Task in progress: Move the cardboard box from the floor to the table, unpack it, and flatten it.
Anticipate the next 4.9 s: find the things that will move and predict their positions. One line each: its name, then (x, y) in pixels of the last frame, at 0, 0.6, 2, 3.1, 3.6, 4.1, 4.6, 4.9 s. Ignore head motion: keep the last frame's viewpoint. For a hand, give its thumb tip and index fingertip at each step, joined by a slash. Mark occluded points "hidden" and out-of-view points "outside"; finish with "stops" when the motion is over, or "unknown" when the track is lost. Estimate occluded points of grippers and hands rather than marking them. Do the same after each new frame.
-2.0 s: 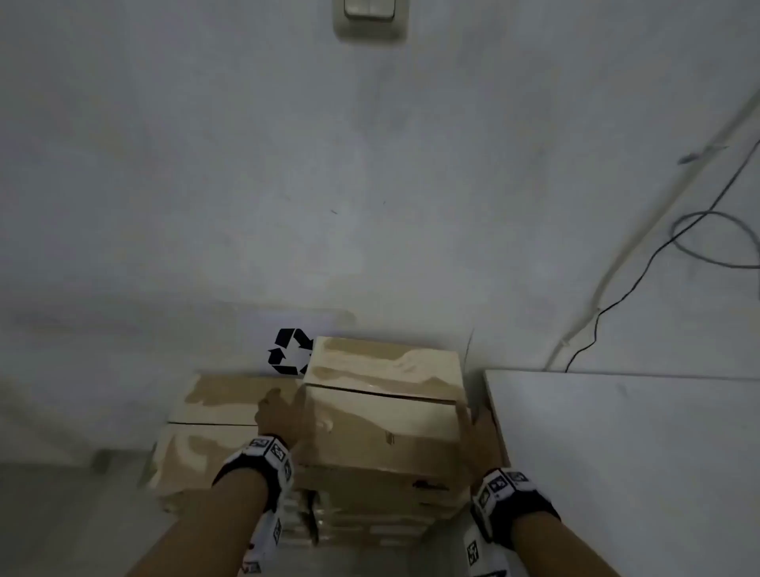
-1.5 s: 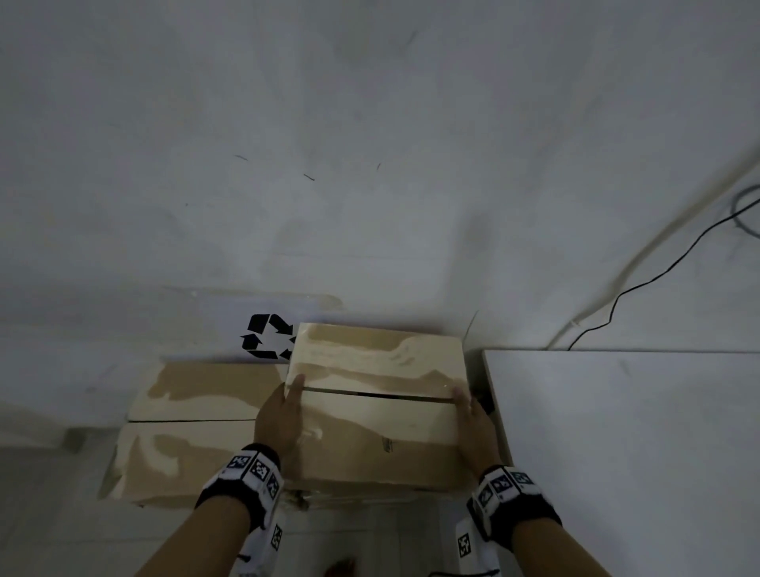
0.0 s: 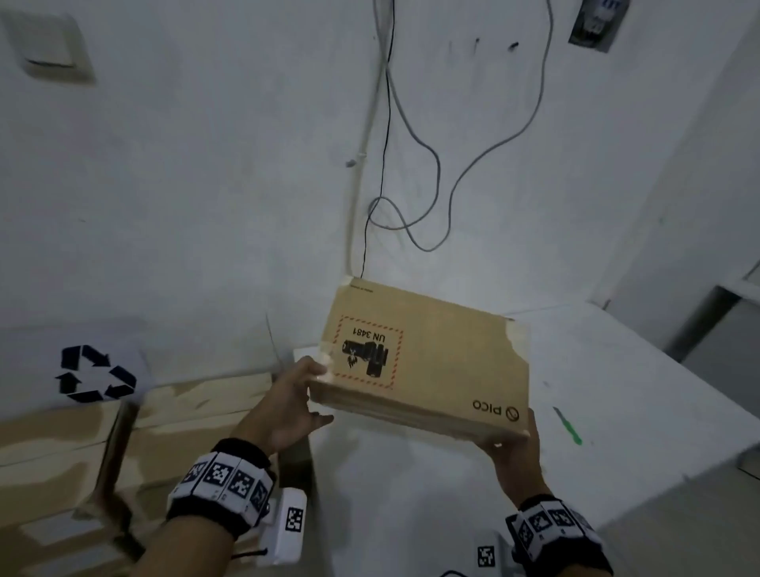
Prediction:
brown PICO cardboard box: (424, 360) (445, 393) (448, 398) (436, 396) (435, 392) (438, 395) (448, 395) (447, 395)
green utility knife: (569, 427) (569, 427) (547, 406) (406, 343) (428, 357) (450, 372) (479, 384) (488, 389)
left hand: (331, 373)/(341, 363) (372, 407)/(371, 400) (418, 386)/(360, 388) (408, 366)/(384, 349) (408, 365)/(384, 348) (410, 368)/(382, 350) (455, 387)/(441, 373) (471, 397)/(450, 387)
right hand: (505, 419)/(499, 411) (525, 415)/(530, 422) (541, 419)/(534, 414) (394, 343)/(398, 348) (403, 349)/(399, 355) (445, 373)/(441, 379) (466, 388)/(463, 394) (472, 391)/(469, 395)

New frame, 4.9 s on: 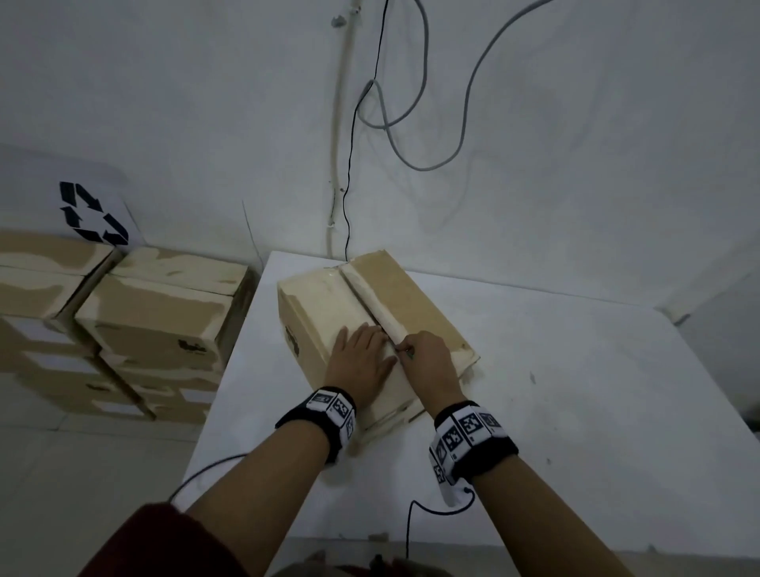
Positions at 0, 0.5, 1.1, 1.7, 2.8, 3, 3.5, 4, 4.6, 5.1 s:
green utility knife: (405, 349) (436, 389) (448, 380) (466, 382) (443, 387) (452, 396) (447, 378) (429, 383) (428, 412) (421, 410)
left hand: (393, 353)/(383, 335) (387, 352)/(382, 335) (420, 376)/(419, 367) (424, 364)/(418, 360) (433, 368)/(420, 360) (434, 378)/(416, 364) (397, 388)/(394, 375) (394, 358)/(383, 366) (396, 364)/(390, 362) (396, 364)/(397, 368)
right hand: (399, 348)/(397, 351) (431, 385)/(426, 388) (442, 375)/(434, 372) (453, 368)/(451, 366) (433, 383)/(437, 388) (450, 391)/(452, 398) (453, 381)/(451, 377) (436, 382)/(436, 384) (416, 404)/(413, 407) (410, 402)/(409, 408)

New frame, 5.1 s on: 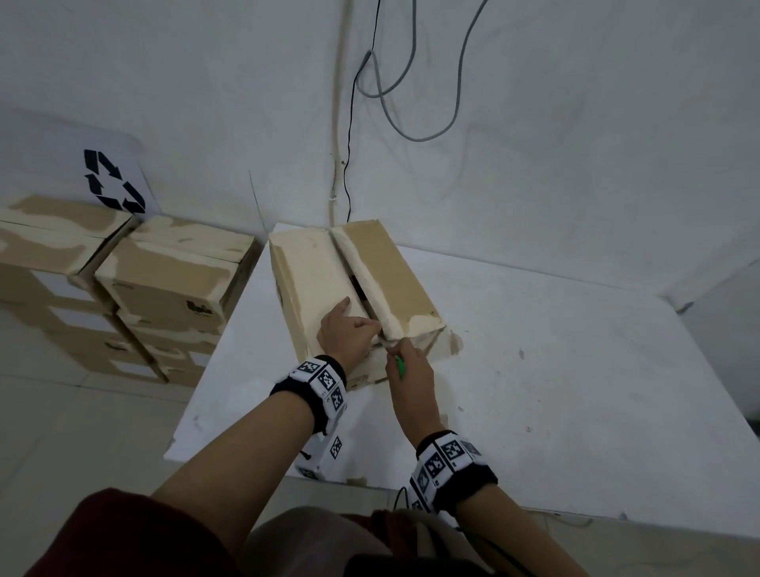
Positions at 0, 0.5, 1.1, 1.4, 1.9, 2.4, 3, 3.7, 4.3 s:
brown PICO cardboard box: (354, 301) (352, 300) (351, 296) (373, 316) (382, 335) (328, 331) (327, 331) (332, 321) (330, 345)
green utility knife: (399, 363) (420, 353) (456, 345) (451, 322) (473, 327) (435, 331) (428, 331) (452, 339) (445, 339)
left hand: (379, 320)/(380, 324) (380, 319)/(381, 322) (395, 322)/(375, 321) (357, 330)/(351, 311) (383, 326)/(356, 306) (409, 382)/(406, 331) (412, 383)/(409, 333) (419, 356)/(422, 313) (381, 414)/(398, 372)
right hand: (390, 356)/(388, 360) (412, 347)/(410, 353) (449, 338)/(450, 337) (451, 327)/(450, 324) (477, 334)/(477, 333) (438, 332)/(438, 332) (430, 339)/(421, 338) (460, 341)/(453, 341) (449, 337)/(444, 338)

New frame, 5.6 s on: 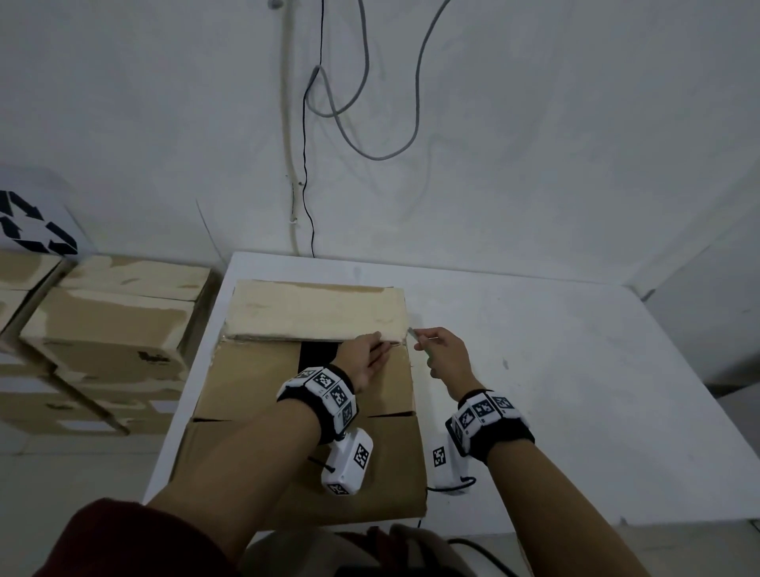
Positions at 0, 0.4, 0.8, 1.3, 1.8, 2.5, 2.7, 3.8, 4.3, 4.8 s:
brown PICO cardboard box: (309, 389) (309, 385) (310, 383) (313, 384) (321, 372) (321, 372) (313, 364) (311, 369) (321, 351) (304, 341)
green utility knife: (417, 335) (413, 334) (411, 340) (456, 407) (447, 428) stops
left hand: (381, 337)/(385, 335) (379, 329)/(383, 323) (382, 326)/(385, 323) (384, 315)/(383, 321) (366, 265)/(333, 256) (312, 316)/(280, 269) (287, 280)/(267, 255) (220, 364)/(232, 339) (195, 333)/(223, 350) (203, 345)/(249, 377)
right hand: (421, 334)/(418, 335) (416, 332)/(413, 335) (410, 338)/(413, 344) (450, 416)/(452, 406) (428, 342)/(426, 328) (337, 366)/(386, 294) (331, 351)/(384, 293) (362, 427)/(376, 364) (355, 431)/(387, 433) (351, 323)/(368, 330)

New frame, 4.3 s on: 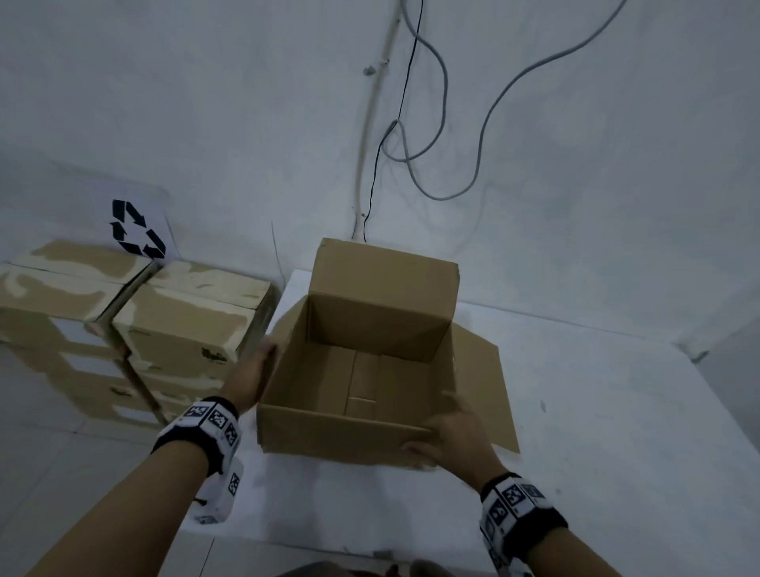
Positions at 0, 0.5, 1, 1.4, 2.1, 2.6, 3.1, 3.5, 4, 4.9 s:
brown PICO cardboard box: (374, 363) (362, 350) (382, 370) (387, 366) (386, 372) (386, 365) (374, 343) (360, 372) (356, 389) (351, 392)
left hand: (270, 331)/(288, 351) (277, 343)/(305, 379) (318, 287)/(343, 298) (415, 365)/(344, 294) (366, 361)/(346, 418) (338, 255)/(366, 279) (402, 352)/(344, 305) (337, 344)/(329, 329) (312, 365)/(255, 359) (333, 466)/(332, 430)
right hand: (399, 441)/(427, 449) (410, 336)/(421, 347) (424, 343)/(434, 358) (428, 350)/(436, 365) (415, 347)/(428, 346) (422, 352)/(434, 349) (397, 300)/(419, 305) (390, 361)/(403, 330) (401, 385)/(453, 373) (365, 470)/(374, 436)

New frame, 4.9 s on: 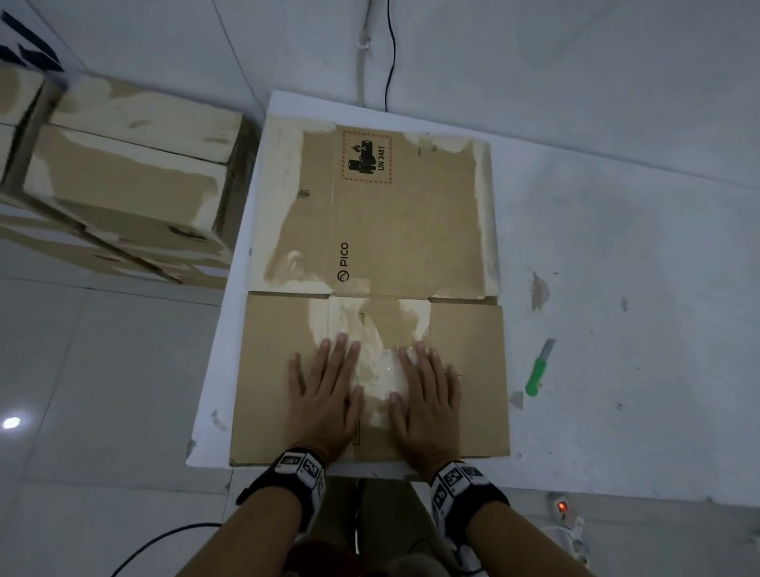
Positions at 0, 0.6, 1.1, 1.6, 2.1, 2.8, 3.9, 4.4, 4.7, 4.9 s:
brown PICO cardboard box: (374, 297) (373, 296) (373, 298) (377, 286) (375, 292) (376, 292) (375, 306) (384, 328) (444, 312) (534, 305)
left hand: (356, 390)/(351, 346) (365, 331)/(356, 300) (366, 288)/(355, 254) (368, 168)/(352, 138) (347, 164)/(326, 128) (343, 236)/(326, 202) (274, 282)/(247, 289) (271, 291)/(265, 293) (325, 247)/(322, 251) (422, 226)/(415, 232)
right hand: (394, 394)/(405, 352) (395, 333)/(413, 301) (394, 292)/(412, 257) (392, 169)/(408, 145) (406, 173)/(433, 141) (433, 227)/(444, 198) (493, 293)/(507, 289) (511, 304)/(518, 290) (600, 303)/(606, 289) (700, 311)/(702, 298)

